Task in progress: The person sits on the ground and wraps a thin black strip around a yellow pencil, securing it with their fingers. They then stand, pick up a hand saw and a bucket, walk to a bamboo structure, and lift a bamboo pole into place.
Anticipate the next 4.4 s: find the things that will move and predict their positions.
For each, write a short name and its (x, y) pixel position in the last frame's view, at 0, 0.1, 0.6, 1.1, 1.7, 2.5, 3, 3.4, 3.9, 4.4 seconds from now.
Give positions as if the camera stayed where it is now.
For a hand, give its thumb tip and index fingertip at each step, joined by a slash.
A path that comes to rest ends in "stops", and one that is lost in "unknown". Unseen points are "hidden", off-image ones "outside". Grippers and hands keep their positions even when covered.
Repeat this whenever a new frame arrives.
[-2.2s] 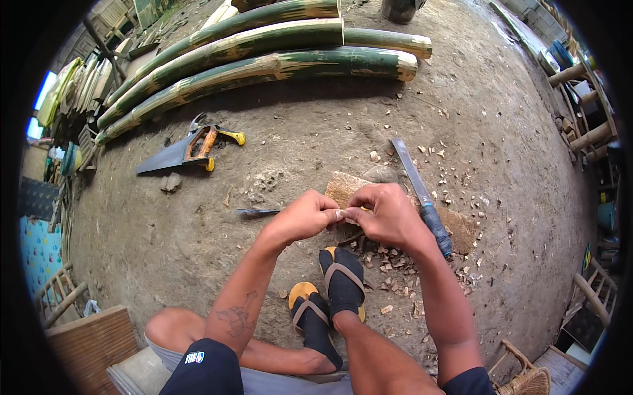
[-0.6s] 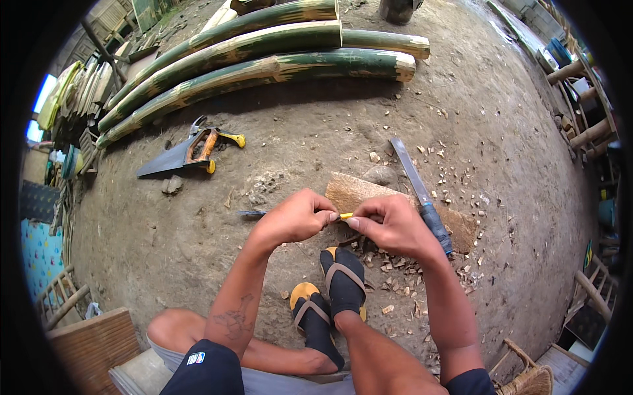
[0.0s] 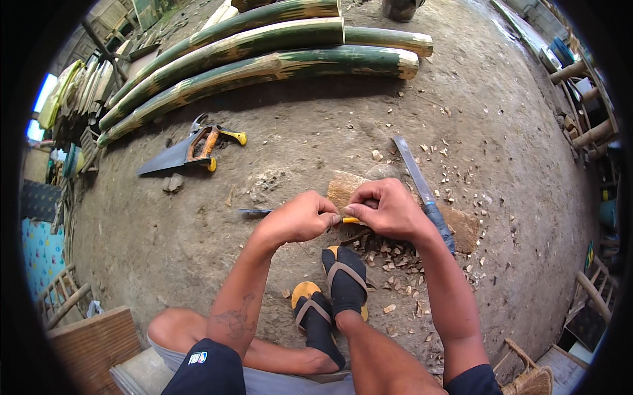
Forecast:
yellow pencil: (345, 220) (343, 208) (354, 226) (351, 206) (356, 203) (362, 198) (364, 214) (365, 217) (364, 219) (357, 224)
thin black strip: (341, 219) (339, 210) (348, 225) (344, 211) (344, 227) (362, 204) (364, 214) (365, 217) hidden hidden
left hand: (340, 218)/(335, 224) (338, 208)/(334, 218) (345, 222)/(339, 228) (343, 208)/(339, 212) (347, 227)/(341, 228) (350, 206)/(359, 203) (357, 205)/(358, 199) (360, 220)/(360, 211) (354, 221)/(358, 214) (347, 226)/(347, 222)
right hand: (352, 212)/(352, 210) (350, 222)/(353, 218) (343, 210)/(344, 214) (345, 227)/(342, 228) (352, 224)/(357, 224) (363, 217)/(365, 210) (368, 225)/(368, 217) (374, 227)/(369, 219) (372, 227)/(369, 219) (361, 232)/(360, 226)

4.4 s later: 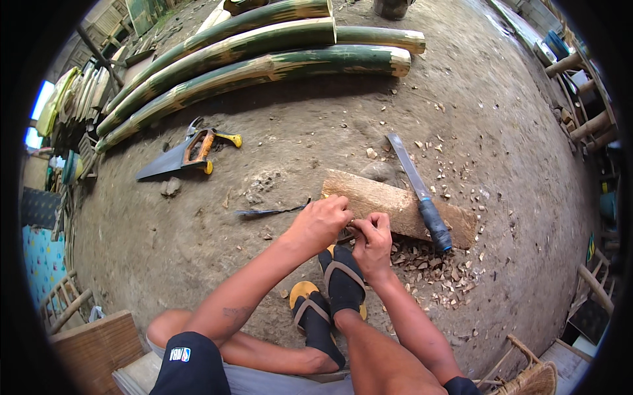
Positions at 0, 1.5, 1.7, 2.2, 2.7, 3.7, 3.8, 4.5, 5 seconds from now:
yellow pencil: (352, 221) (347, 213) (339, 209) (358, 210) (357, 192) (372, 189) (376, 187) (390, 216) (382, 219)
thin black strip: hidden (352, 219) (354, 216) (359, 205) (358, 197) (375, 196) (378, 197) (383, 211) (377, 214)
left hand: (342, 223)/(342, 219) (350, 222)/(351, 223) (349, 225)/(349, 222) (352, 213)/(356, 206) (353, 209)/(357, 199) (365, 203)/(370, 192) (368, 202)/(371, 193) (386, 198)/(387, 206) (380, 200)/(378, 208)
right hand: (357, 229)/(355, 223) (357, 220)/(354, 222) (359, 217)/(354, 218) (366, 205)/(363, 202) (361, 198)/(359, 195) (383, 191)/(383, 189) (384, 193)/(386, 189) (382, 215)/(393, 198) (393, 213)/(382, 206)

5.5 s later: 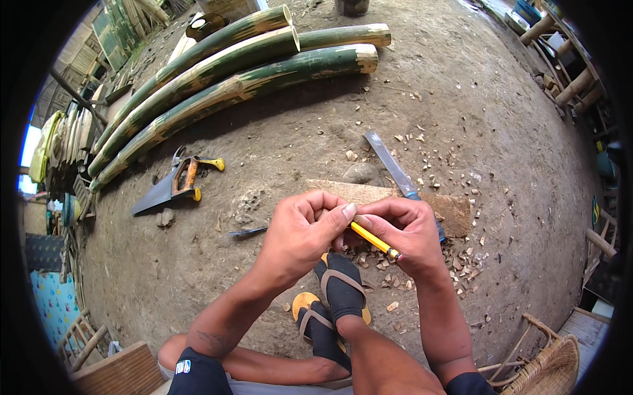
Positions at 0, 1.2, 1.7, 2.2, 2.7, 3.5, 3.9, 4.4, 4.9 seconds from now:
yellow pencil: (356, 227) (354, 221) (348, 219) (340, 193) (356, 191) (336, 207) (327, 216) (333, 217) (343, 224)
thin black strip: (350, 222) (349, 216) (347, 217) (353, 209) (359, 200) (336, 209) (327, 218) (333, 219) (337, 228)
left hand: (353, 208)/(352, 216) (348, 199)/(349, 206) (348, 205)/(346, 207) (348, 202)/(347, 205) (354, 210)/(347, 204) (333, 208)/(333, 212) (326, 219)/(320, 222) (329, 216)/(328, 224) (333, 225)/(330, 232)
right hand: (363, 218)/(353, 214) (362, 211)/(355, 200) (358, 213)/(350, 205) (358, 214)/(354, 199) (382, 201)/(378, 201) (348, 217)/(349, 222) (340, 225)/(342, 227) (342, 234)/(347, 233) (340, 242)/(336, 233)

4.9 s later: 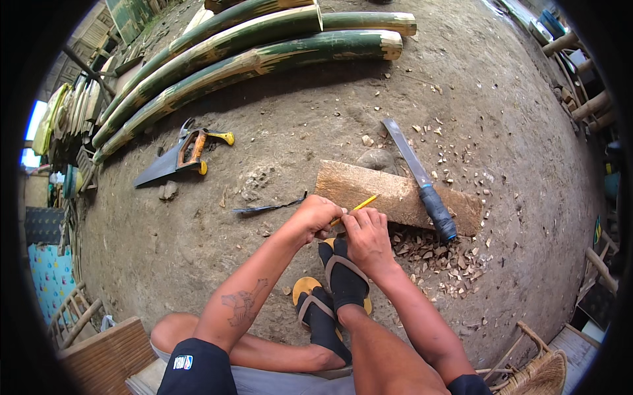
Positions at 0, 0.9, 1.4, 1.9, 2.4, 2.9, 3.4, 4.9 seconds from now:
yellow pencil: (354, 209) (345, 215) (349, 199) (355, 208) (355, 201) (365, 200) (382, 193) (367, 201)
thin black strip: (348, 213) (345, 215) (348, 204) (353, 210) (357, 207) (361, 203) hidden (368, 201)
left hand: (344, 209)/(340, 217) (339, 206)/(332, 212) (343, 199)/(336, 202) (348, 208)/(343, 214) (350, 206)/(349, 210) (355, 199)/(355, 206) (359, 204)/(355, 209) (358, 207)/(357, 193)
right hand: (350, 228)/(347, 218) (364, 221)/(355, 218) (369, 218)/(361, 212) (362, 224)/(352, 213) (367, 212)/(361, 204) (362, 220)/(360, 212) (375, 213)/(368, 203) (375, 203)/(376, 199)

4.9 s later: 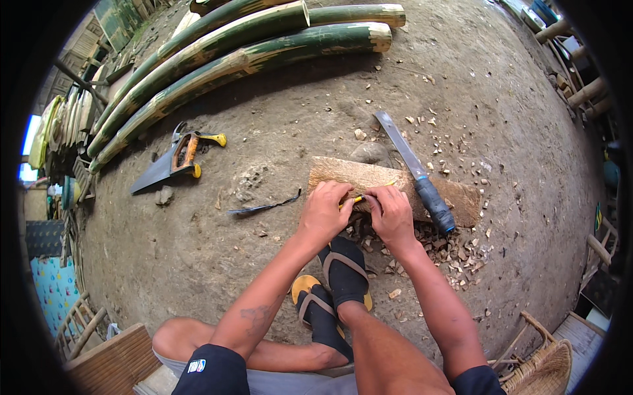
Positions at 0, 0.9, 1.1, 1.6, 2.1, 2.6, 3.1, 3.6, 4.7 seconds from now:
yellow pencil: (362, 197) (351, 195) (351, 196) (350, 192) (350, 194) (352, 204) (355, 203) (366, 210) (373, 206)
thin black strip: (363, 197) (351, 198) (351, 197) (351, 194) (351, 196) (354, 207) (355, 205) (359, 212) (370, 209)
left hand: (353, 203)/(351, 189) (353, 211)/(345, 193) (351, 208)/(345, 193) (346, 196)/(347, 198) (347, 198)/(343, 198) (351, 204)/(346, 211) (350, 203)/(346, 208) (355, 210)/(351, 215) (362, 210)/(356, 216)
right hand: (370, 198)/(371, 194) (364, 209)/(364, 208) (360, 205)/(359, 204) (355, 204)/(356, 200) (359, 203)/(363, 204) (360, 217)/(364, 218) (361, 214)/(365, 214) (366, 227)/(361, 219) (375, 225)/(367, 213)

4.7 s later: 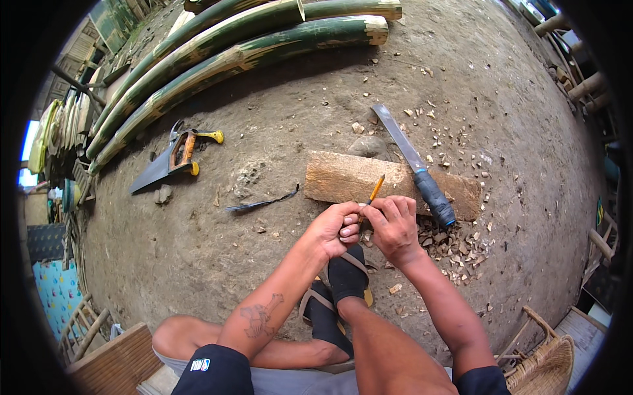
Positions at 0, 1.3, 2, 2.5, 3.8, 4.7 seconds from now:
yellow pencil: (371, 199) (371, 203) (377, 194) (395, 162) (363, 178) (362, 177)
thin black strip: (368, 203) (374, 198) (375, 196) hidden (363, 178) (363, 178)
left hand: (360, 204)/(354, 210) (362, 195)/(364, 203) (366, 205)/(369, 194) (359, 198)/(365, 188) (360, 186)/(361, 184) (361, 180)/(363, 181)
right hand: (374, 219)/(365, 207) (380, 195)/(374, 188) (383, 192)/(378, 187) (378, 187)/(372, 180) stops

